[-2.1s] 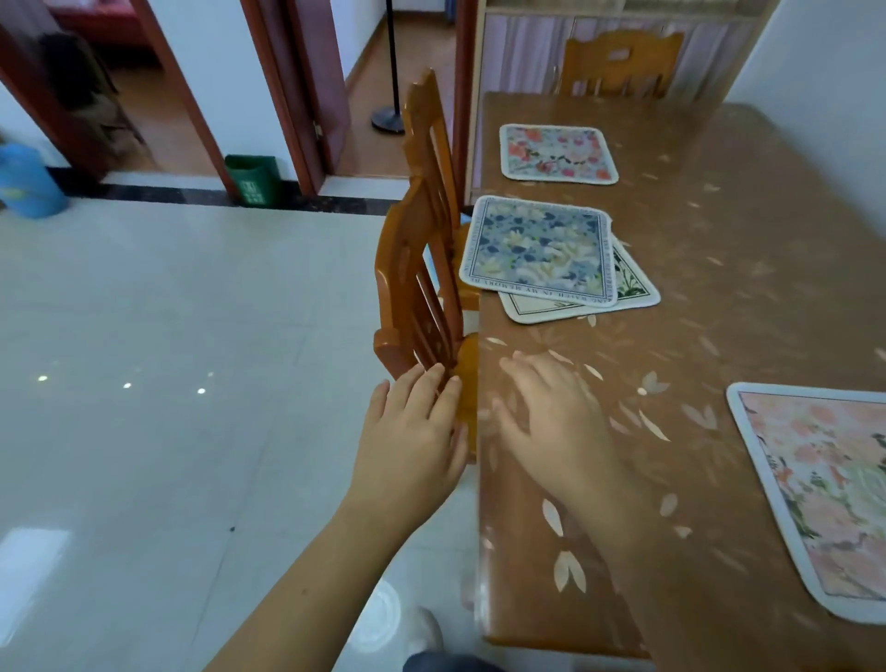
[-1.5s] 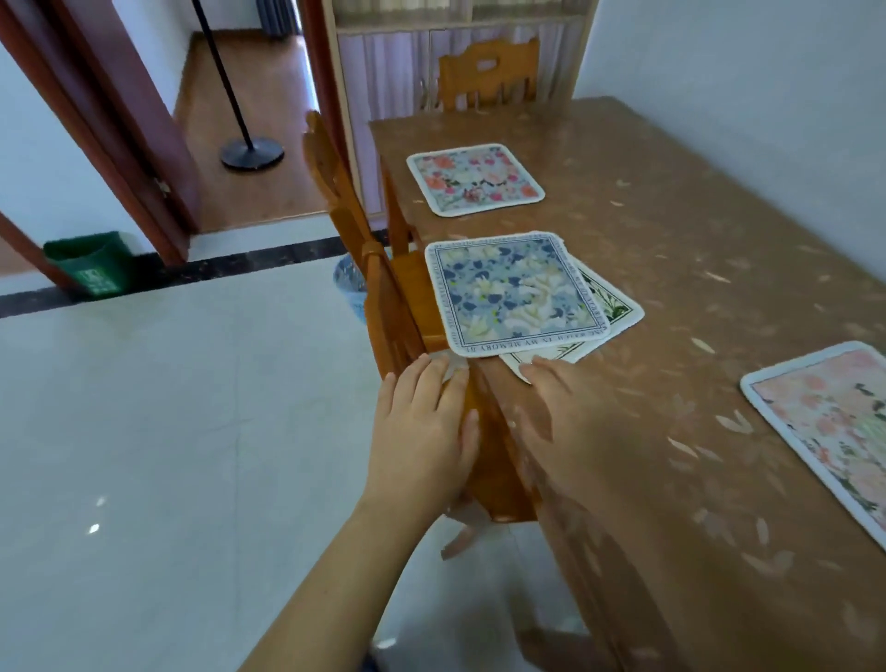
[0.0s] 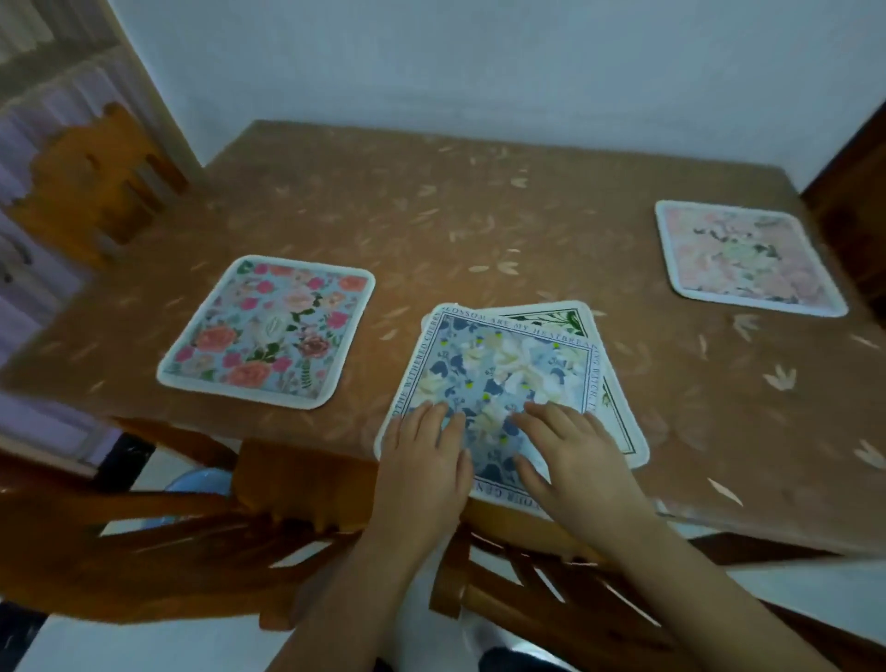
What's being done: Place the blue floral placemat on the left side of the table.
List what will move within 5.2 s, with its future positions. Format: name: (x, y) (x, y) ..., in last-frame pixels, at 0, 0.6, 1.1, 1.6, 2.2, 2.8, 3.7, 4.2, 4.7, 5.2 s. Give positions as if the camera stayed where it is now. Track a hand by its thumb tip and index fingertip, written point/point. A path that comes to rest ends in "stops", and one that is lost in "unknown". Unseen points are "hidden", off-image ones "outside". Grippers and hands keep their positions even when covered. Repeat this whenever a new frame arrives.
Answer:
blue floral placemat with lettered border: (498, 395) (498, 395) (501, 402) (505, 373) (474, 338) (47, 416) outside outside outside outside
left hand: (459, 455)/(454, 421) (459, 475)/(468, 438) (454, 480)/(467, 450) (460, 414)/(467, 409) (401, 291)/(409, 295) outside outside outside outside outside
right hand: (518, 465)/(518, 424) (477, 477)/(484, 433) (473, 490)/(475, 447) (500, 432)/(501, 419) (482, 299)/(488, 296) outside outside outside outside outside

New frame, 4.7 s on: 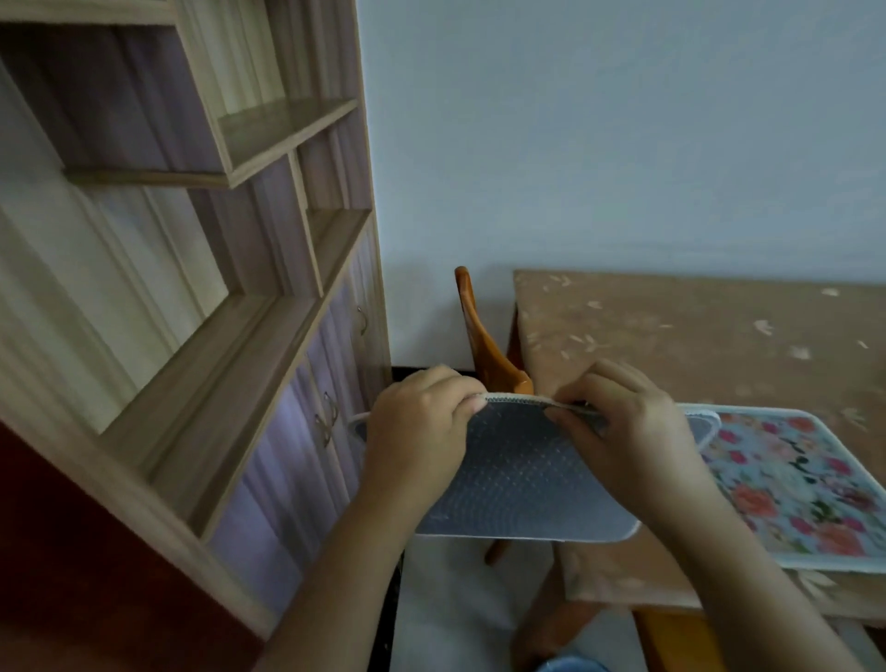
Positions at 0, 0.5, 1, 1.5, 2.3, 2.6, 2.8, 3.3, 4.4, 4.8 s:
blue floral placemat with lettered border: (515, 464) (513, 292) (544, 219) (535, 220) (616, 254) (630, 259) (641, 260) (652, 278) (624, 329) (624, 329)
left hand: (473, 390)/(483, 388) (489, 228)/(493, 231) (529, 163)/(532, 165) (533, 181)/(536, 183) (631, 222)/(633, 227) (651, 227)/(652, 232) (665, 228)/(668, 228) (622, 276)/(625, 277) (562, 329)/(564, 324) (561, 329)/(566, 324)
right hand: (556, 412)/(562, 406) (548, 252)/(554, 248) (577, 181)/(580, 178) (563, 203)/(565, 200) (653, 252)/(652, 249) (673, 261)/(674, 259) (691, 254)/(693, 255) (638, 302)/(636, 303) (580, 354)/(580, 356) (574, 346)/(579, 347)

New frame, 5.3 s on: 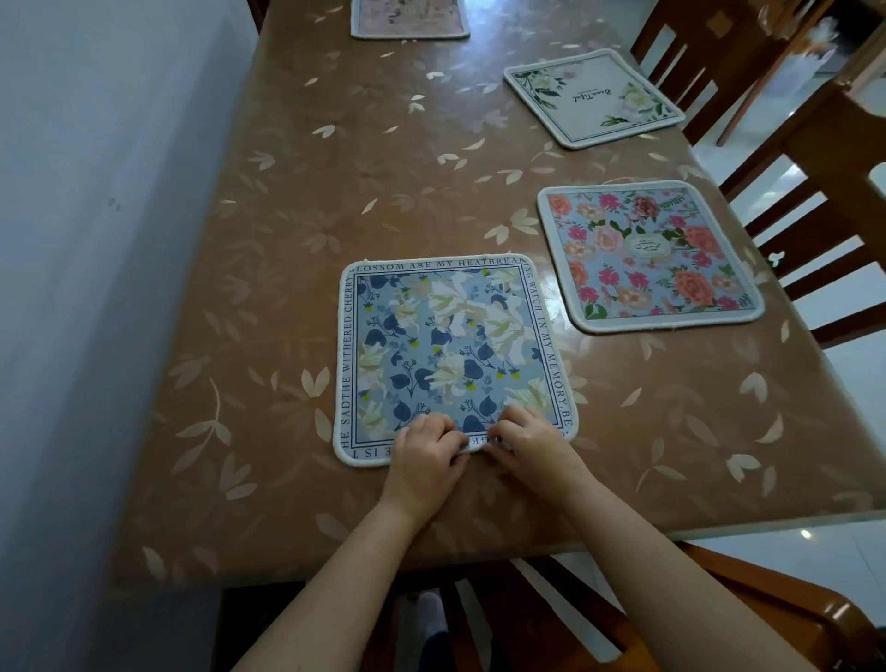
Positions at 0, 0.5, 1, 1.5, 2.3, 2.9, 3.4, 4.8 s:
blue floral placemat with lettered border: (448, 352) (428, 348) (399, 354) (373, 372) (367, 378) (447, 367) (452, 368) (432, 397)
left hand: (462, 461)/(457, 450) (413, 450)/(416, 439) (401, 474)/(405, 459) (325, 499)/(330, 489) (310, 519)/(313, 513) (354, 484)/(363, 473) (388, 496)/(394, 487) (372, 524)/(364, 520)
right hand: (490, 446)/(500, 441) (502, 460)/(502, 452) (446, 467)/(444, 463) (420, 474)/(418, 469) (458, 451)/(451, 440) (524, 450)/(520, 448) (543, 462)/(543, 456) (528, 496)/(528, 496)

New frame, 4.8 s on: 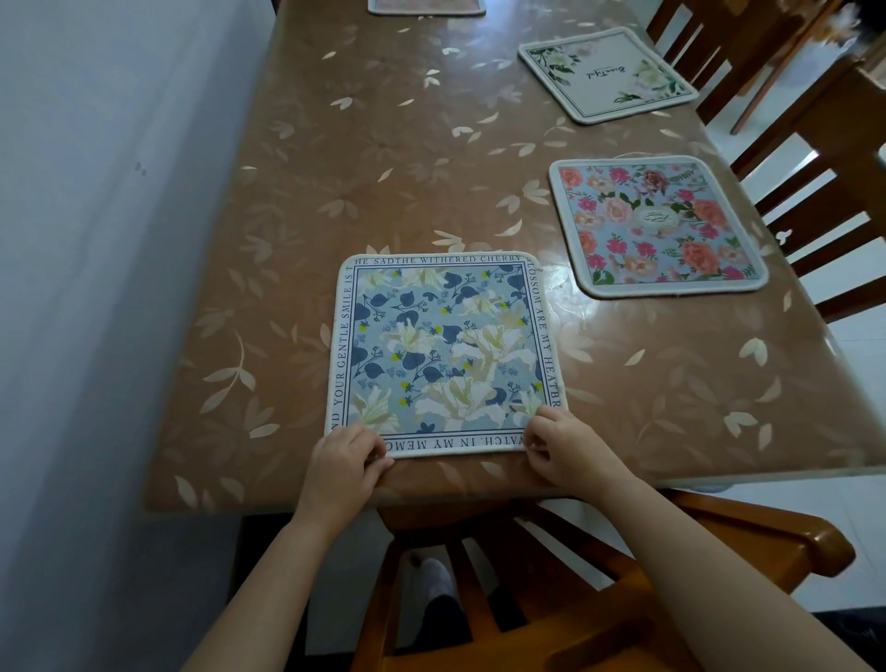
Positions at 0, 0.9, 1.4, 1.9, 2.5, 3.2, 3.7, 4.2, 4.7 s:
left hand: (386, 464)/(379, 457) (387, 466)/(377, 461) (387, 466)/(377, 461) (390, 464)/(382, 459) (387, 466)/(379, 460) (389, 465)/(380, 459) (443, 416)/(436, 373) (420, 305)/(412, 273) (414, 342)/(397, 303)
right hand: (533, 441)/(533, 441) (534, 439)/(534, 439) (537, 444)/(535, 443) (541, 443)/(539, 437) (538, 443)/(539, 437) (534, 450)/(537, 445) (458, 429)/(468, 385) (448, 307)/(454, 267) (486, 346)/(493, 303)

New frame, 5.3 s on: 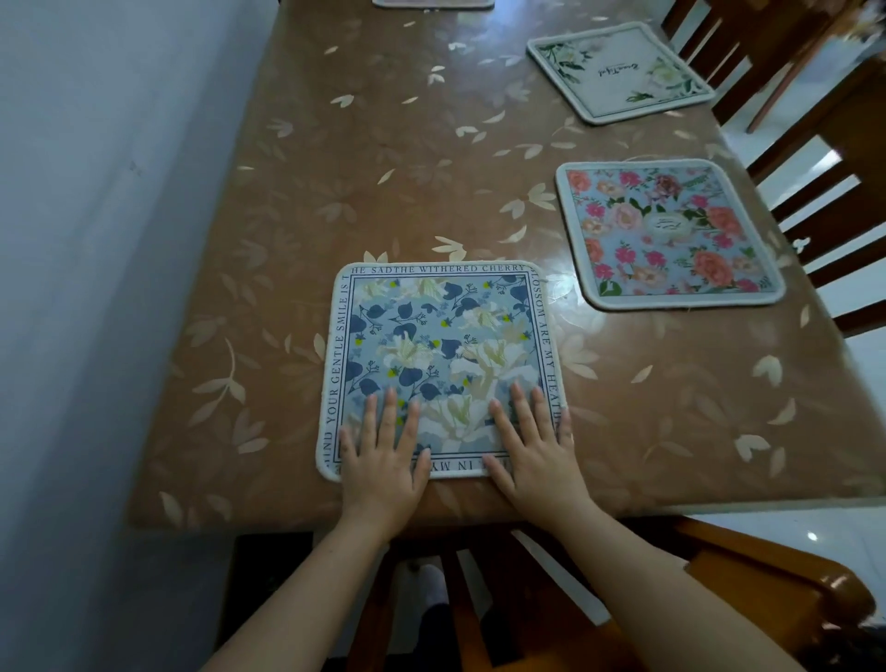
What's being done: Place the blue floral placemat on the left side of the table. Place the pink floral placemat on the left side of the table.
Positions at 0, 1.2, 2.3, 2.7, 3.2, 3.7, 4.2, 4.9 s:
left hand: (426, 445)/(410, 398) outside outside outside outside outside (823, 160)/(806, 158) (745, 226)/(719, 240)
right hand: (480, 452)/(496, 396) outside outside outside outside outside (848, 78)/(823, 62) (740, 196)/(711, 191)

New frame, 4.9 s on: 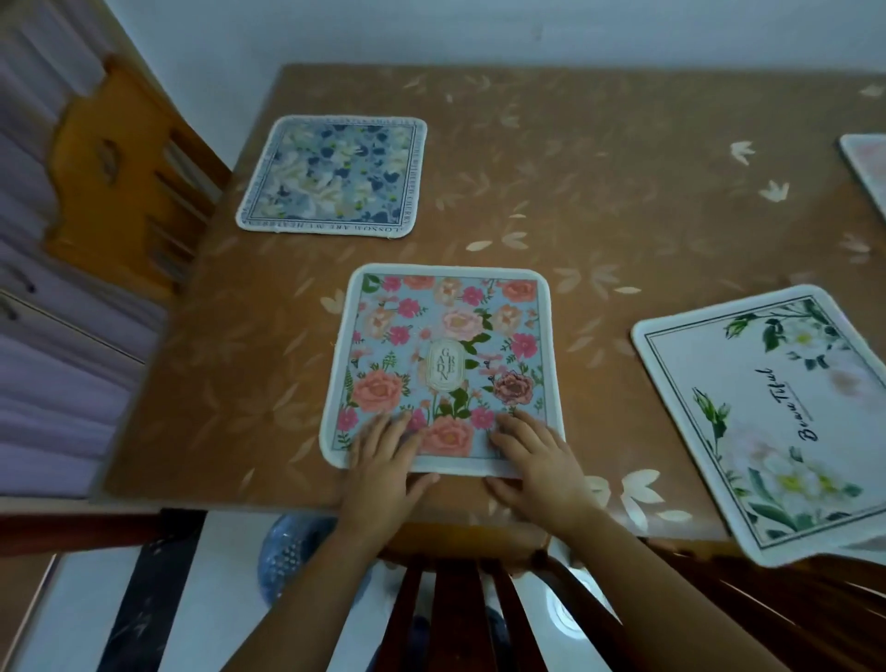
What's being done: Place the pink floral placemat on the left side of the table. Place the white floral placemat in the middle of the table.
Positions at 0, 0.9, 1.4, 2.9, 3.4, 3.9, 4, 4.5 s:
placemat with pink roses on light blue: (444, 363) (445, 363) (493, 370) (505, 376) stops
left hand: (437, 469)/(421, 427) (422, 454)/(422, 439) (478, 461)/(481, 449) (492, 478)/(484, 432) (445, 488)/(443, 453) (523, 520)/(528, 482) (557, 526)/(563, 488) (775, 531)/(777, 489)
right hand: (490, 487)/(495, 439) (510, 468)/(506, 450) (569, 475)/(568, 463) (518, 469)/(541, 408) (561, 498)/(575, 450) (621, 528)/(632, 466) (649, 530)/(665, 467) (825, 519)/(825, 447)

